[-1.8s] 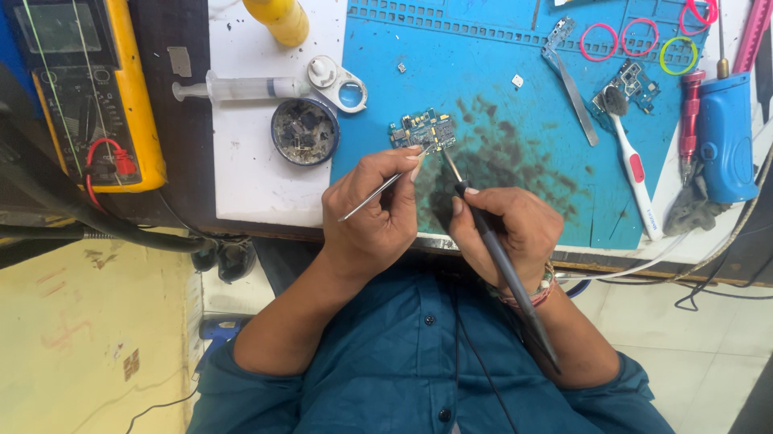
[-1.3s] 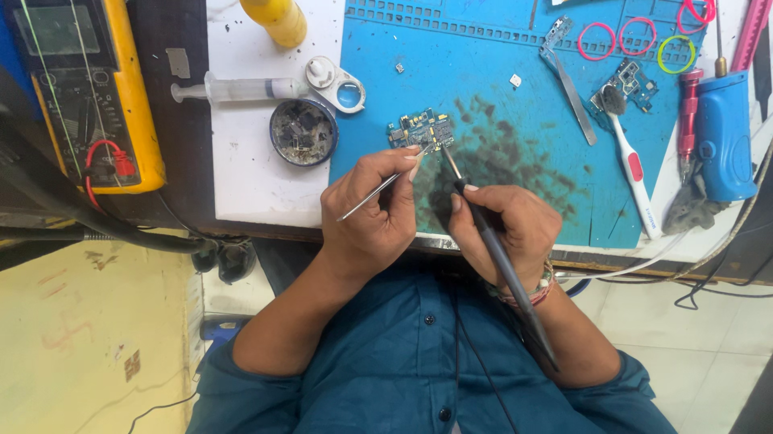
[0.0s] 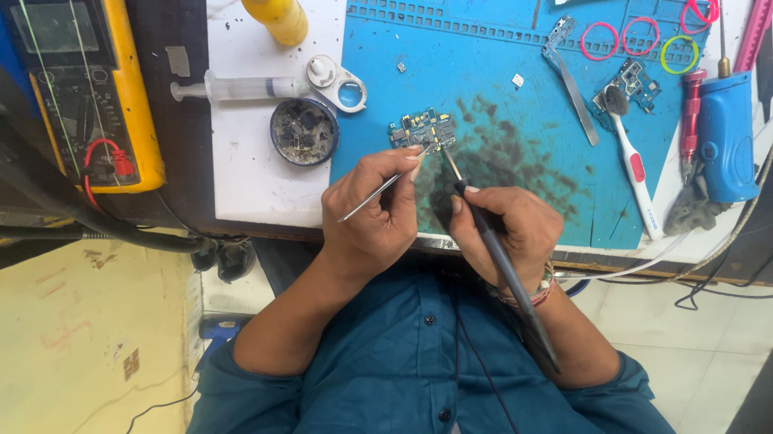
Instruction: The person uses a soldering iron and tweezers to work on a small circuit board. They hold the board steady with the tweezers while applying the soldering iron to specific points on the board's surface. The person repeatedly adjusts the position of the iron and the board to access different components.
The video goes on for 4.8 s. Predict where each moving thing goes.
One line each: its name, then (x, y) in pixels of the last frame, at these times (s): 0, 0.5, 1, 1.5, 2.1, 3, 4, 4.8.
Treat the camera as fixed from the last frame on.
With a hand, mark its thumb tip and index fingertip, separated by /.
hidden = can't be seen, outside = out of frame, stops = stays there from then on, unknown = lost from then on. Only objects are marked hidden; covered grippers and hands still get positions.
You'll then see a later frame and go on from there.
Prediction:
left hand: (411, 168)/(406, 159) (411, 168)/(406, 159) (412, 167)/(406, 158) (411, 168)/(406, 159) (411, 168)/(406, 159) (413, 178)/(410, 170) stops

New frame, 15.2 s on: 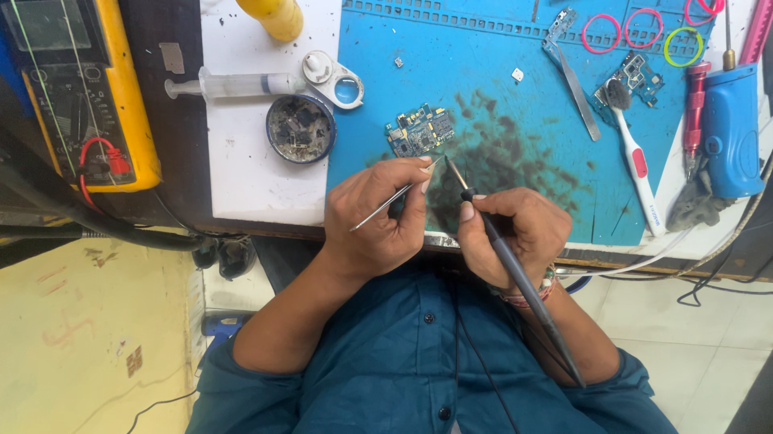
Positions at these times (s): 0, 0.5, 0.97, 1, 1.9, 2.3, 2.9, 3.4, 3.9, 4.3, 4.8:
grey soldering iron: (510, 260) (511, 260) (512, 261) (512, 261) (511, 261) (510, 259) (513, 260) (511, 262) (511, 262) (514, 261) (531, 274)
right hand: (470, 204)/(484, 206) (471, 202)/(485, 204) (472, 203)/(483, 205) (472, 203)/(483, 205) (471, 204)/(484, 207) (470, 202)/(482, 201) (471, 203)/(485, 206) (470, 205)/(484, 207) (471, 205)/(485, 208) (477, 202)/(490, 204) (487, 208)/(498, 213)

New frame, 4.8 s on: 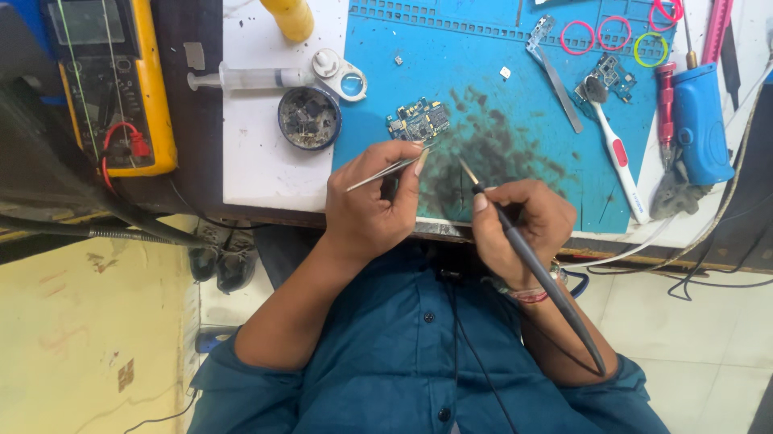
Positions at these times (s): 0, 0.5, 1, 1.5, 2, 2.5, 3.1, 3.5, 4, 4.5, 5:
grey soldering iron: (527, 254) (528, 247) (528, 248) (530, 247) (530, 225) stops
right hand: (483, 193)/(493, 197) (487, 186)/(498, 186) (487, 186)/(498, 187) (487, 186)/(500, 185) (478, 173)/(491, 166) stops

